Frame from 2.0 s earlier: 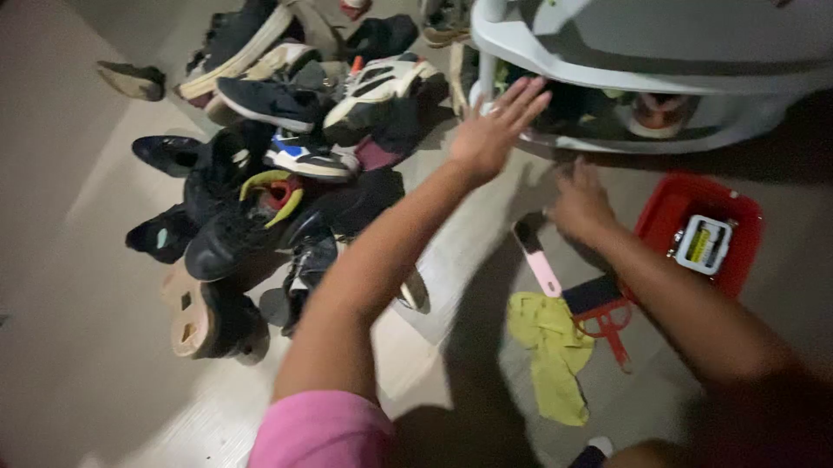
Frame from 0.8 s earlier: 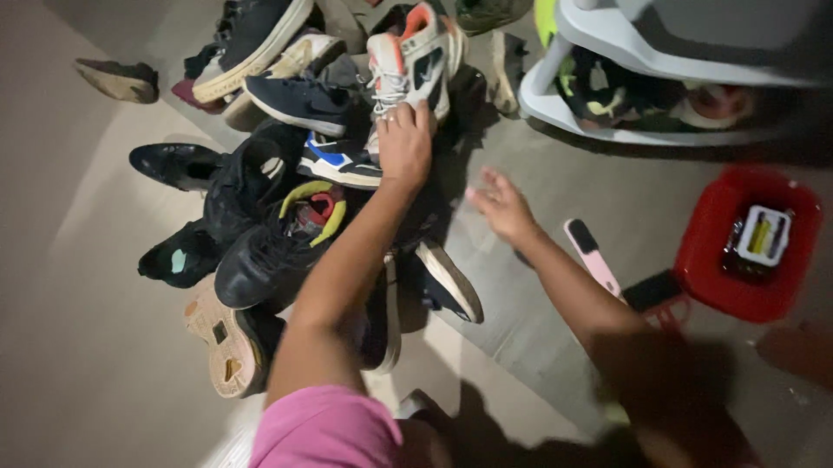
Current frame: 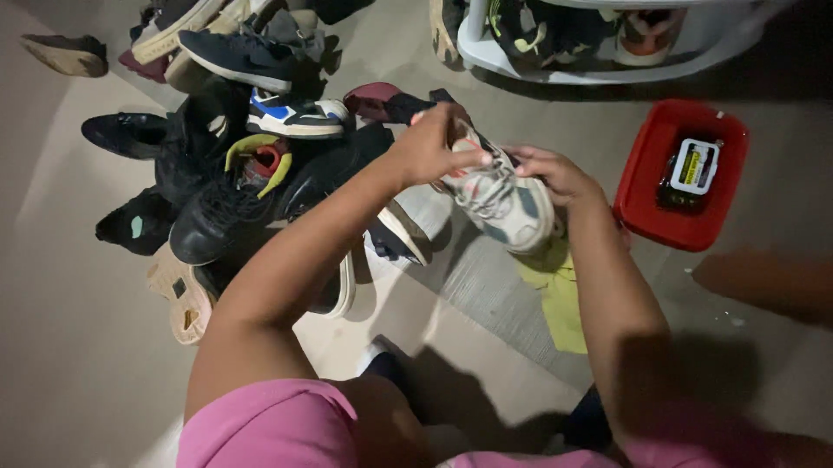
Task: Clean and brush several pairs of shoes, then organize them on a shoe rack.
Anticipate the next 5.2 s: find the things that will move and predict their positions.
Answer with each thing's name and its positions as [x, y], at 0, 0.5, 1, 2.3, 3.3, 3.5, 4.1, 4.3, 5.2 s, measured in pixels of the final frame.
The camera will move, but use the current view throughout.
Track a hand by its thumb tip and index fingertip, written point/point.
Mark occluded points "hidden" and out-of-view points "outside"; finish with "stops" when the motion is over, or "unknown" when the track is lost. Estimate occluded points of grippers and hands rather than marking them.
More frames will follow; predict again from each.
white sneaker with orange lining: [495, 192] [497, 198] [500, 166] [458, 153] [469, 163] [459, 179] [487, 189] [496, 185] [495, 183]
yellow cloth: [557, 292] [557, 292] [557, 292] [557, 292] [557, 292] [557, 292] [557, 292] [581, 288] [767, 157]
beige sock: hidden hidden hidden hidden hidden [472, 152] [570, 274] [569, 313] [760, 140]
left hand: [485, 160]/[458, 126] [487, 178]/[497, 184] [467, 152]/[478, 150] [457, 198]/[452, 154] [466, 206]/[468, 193] [462, 196]/[451, 193] [507, 145]/[516, 149] [513, 168]/[519, 172] [494, 177]/[489, 183]
right hand: [520, 173]/[495, 150] [531, 177]/[504, 156] [560, 126]/[556, 106] [467, 182]/[472, 150] [472, 170]/[481, 138] [478, 146]/[481, 111] [552, 250]/[564, 238] [554, 298]/[550, 275] [781, 121]/[798, 119]

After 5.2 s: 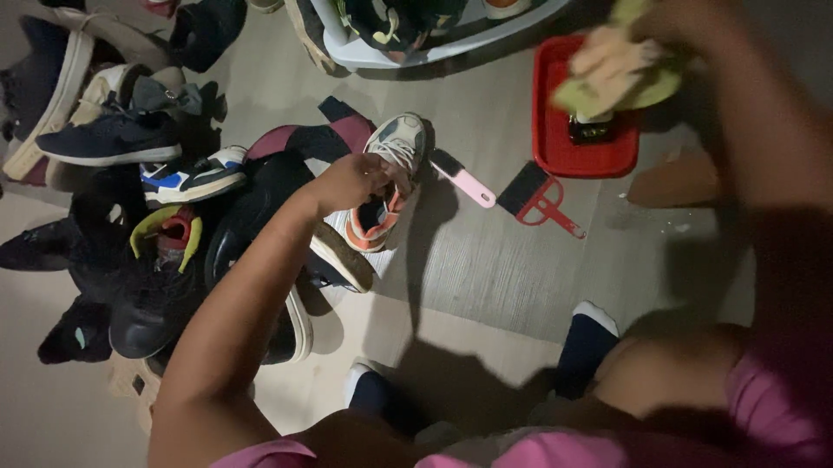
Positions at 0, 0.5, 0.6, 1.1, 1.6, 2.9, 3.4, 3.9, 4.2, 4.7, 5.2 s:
white sneaker with orange lining: [388, 179] [386, 174] [383, 168] [374, 160] [381, 164] [376, 161] [390, 157] [389, 156] [386, 161] [385, 170] [381, 170]
pink-handled shoe brush: [463, 179] [463, 179] [463, 179] [423, 157] [396, 156] stops
yellow cloth: [625, 72] [654, 62] stops
beige sock: [612, 58] [619, 87] stops
left hand: [388, 174]/[388, 180] [386, 167]/[392, 189] [385, 153]/[398, 176] [376, 175]/[359, 156] [405, 197]/[396, 182] [377, 192]/[348, 159] [395, 197]/[378, 197] [332, 132]/[355, 136] [328, 125]/[350, 131] [381, 135]/[389, 134] [411, 165]/[407, 147]
right hand: [633, 33]/[648, 26] [544, 92]/[543, 63] [492, 125]/[486, 105] [442, 184]/[447, 166] [417, 188]/[396, 170] [395, 123]/[391, 119] [411, 82]/[404, 68] [419, 169]/[429, 171] [421, 161]/[438, 168] [427, 146]/[417, 144] [387, 130]/[386, 143]

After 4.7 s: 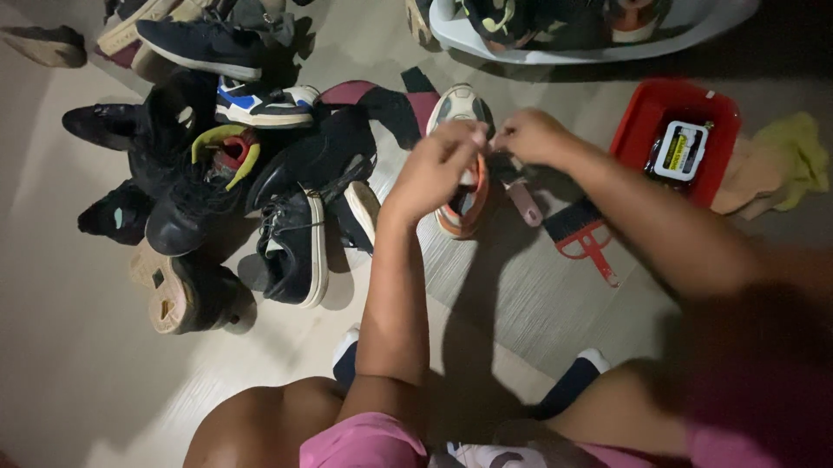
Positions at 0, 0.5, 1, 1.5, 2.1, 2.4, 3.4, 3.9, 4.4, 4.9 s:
white sneaker with orange lining: [461, 166] [459, 167] [462, 167] [460, 150] [455, 156] [460, 151] [462, 145] [461, 130] [467, 131] [461, 122]
pink-handled shoe brush: [519, 195] [519, 195] [519, 195] [519, 195] [519, 195] [519, 195] [519, 195] [512, 178] [548, 130] [514, 161]
left hand: [478, 137]/[484, 137] [492, 173]/[494, 153] [478, 149]/[486, 125] [460, 168]/[464, 154] [449, 167]/[455, 155] [455, 155]/[449, 145] [459, 172]/[455, 167] [435, 152]/[456, 139] [443, 143]/[462, 128] [441, 131]/[470, 130]
right hand: [506, 154]/[498, 148] [479, 129]/[472, 141] [470, 139]/[456, 135] [457, 162]/[443, 152] [461, 191]/[457, 186] [468, 219]/[458, 200] [487, 148]/[480, 136] [513, 206]/[522, 176] [559, 147]/[565, 132] [507, 179]/[510, 131]

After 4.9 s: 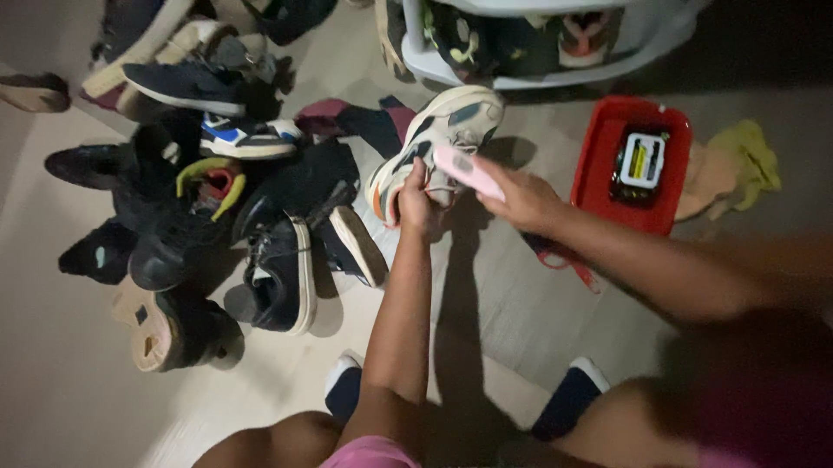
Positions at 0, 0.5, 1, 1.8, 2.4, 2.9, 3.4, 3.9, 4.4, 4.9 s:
white sneaker with orange lining: [433, 149] [408, 150] [376, 99] [396, 154] [407, 161] [412, 163] [413, 120] [410, 108] [411, 118] [421, 192]
pink-handled shoe brush: [469, 172] [482, 131] [410, 93] [478, 168] [435, 165] [431, 195] [411, 213] [404, 221] [447, 201] [460, 150]
left hand: [415, 159]/[442, 157] [435, 157]/[441, 164] [427, 132]/[417, 142] [392, 146]/[410, 165] [384, 139]/[407, 150] [376, 144]/[401, 147] [362, 115]/[391, 111] [360, 104]/[391, 98] [357, 111]/[382, 110] [410, 214]/[415, 201]
right hand: [481, 200]/[479, 155] [494, 162]/[497, 113] [424, 121]/[426, 72] [476, 192]/[493, 173] [447, 194]/[463, 170] [435, 216]/[459, 192] [424, 213]/[442, 200] [430, 232]/[432, 219] [454, 215]/[444, 197] [442, 175]/[444, 168]

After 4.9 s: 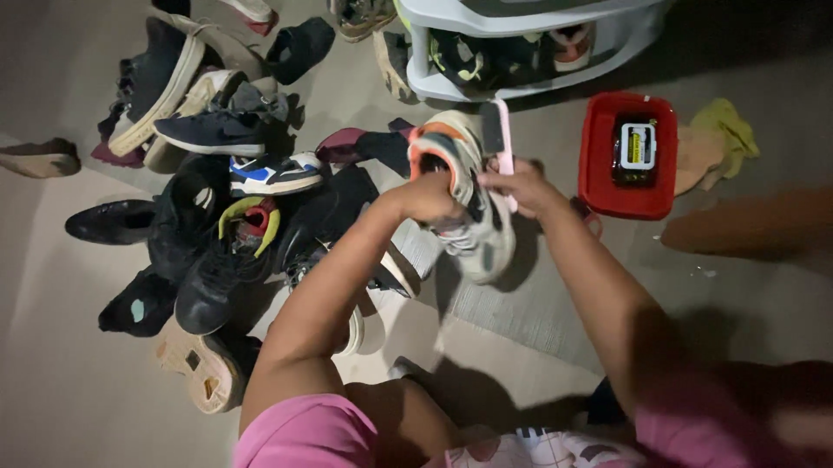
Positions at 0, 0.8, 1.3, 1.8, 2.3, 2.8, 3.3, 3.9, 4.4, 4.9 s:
white sneaker with orange lining: [465, 195] [447, 208] [463, 214] [461, 202] [514, 172] [587, 121] [654, 95] [664, 91] [629, 94] [612, 100]
pink-handled shoe brush: [501, 149] [493, 152] [505, 194] [499, 248] stops
left hand: [460, 216]/[460, 204] [445, 212]/[468, 185] [467, 233]/[473, 233] [470, 221]/[468, 214] [510, 201]/[524, 201] [564, 106]/[584, 86] [562, 72]/[564, 65] [604, 48]/[593, 28] [535, 105]/[531, 109] [531, 127]/[526, 130]
right hand: [482, 176]/[482, 170] [516, 175]/[524, 157] [514, 218]/[512, 212] [517, 177]/[512, 178] [532, 230]/[531, 172] [607, 131]/[582, 139] [679, 117]/[662, 115] [668, 127]/[678, 105] [632, 127]/[620, 124] [624, 128]/[627, 106]

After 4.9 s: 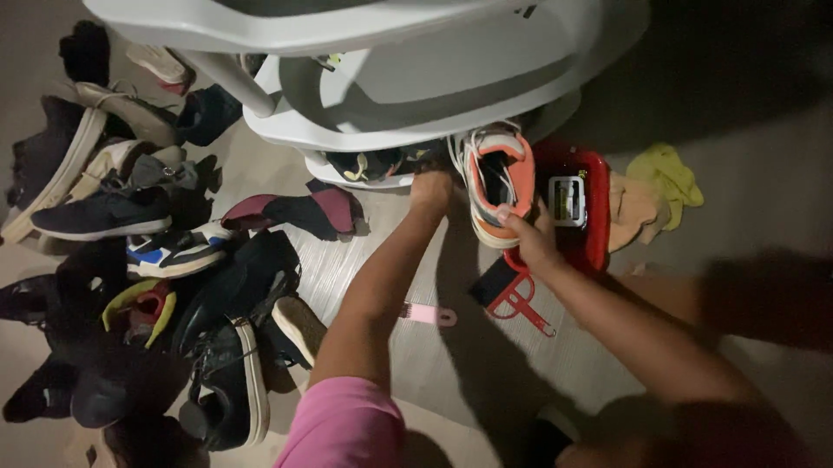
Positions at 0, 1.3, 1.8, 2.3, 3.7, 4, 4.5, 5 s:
white sneaker with orange lining: [495, 182] [459, 169] [457, 149] hidden [454, 145] [447, 152] hidden hidden
left hand: [445, 188]/[442, 190] [400, 146]/[398, 141] [399, 150]/[397, 138] [391, 156]/[387, 137] [424, 141]/[420, 128] [416, 154]/[414, 131] [422, 148]/[420, 127] [420, 147]/[418, 138]
right hand: [504, 214]/[510, 187] [464, 204]/[488, 151] [457, 169]/[484, 142] [429, 131]/[446, 118] [460, 136]/[480, 109] [453, 158]/[462, 123] [455, 134]/[466, 106] [486, 108]/[502, 99]

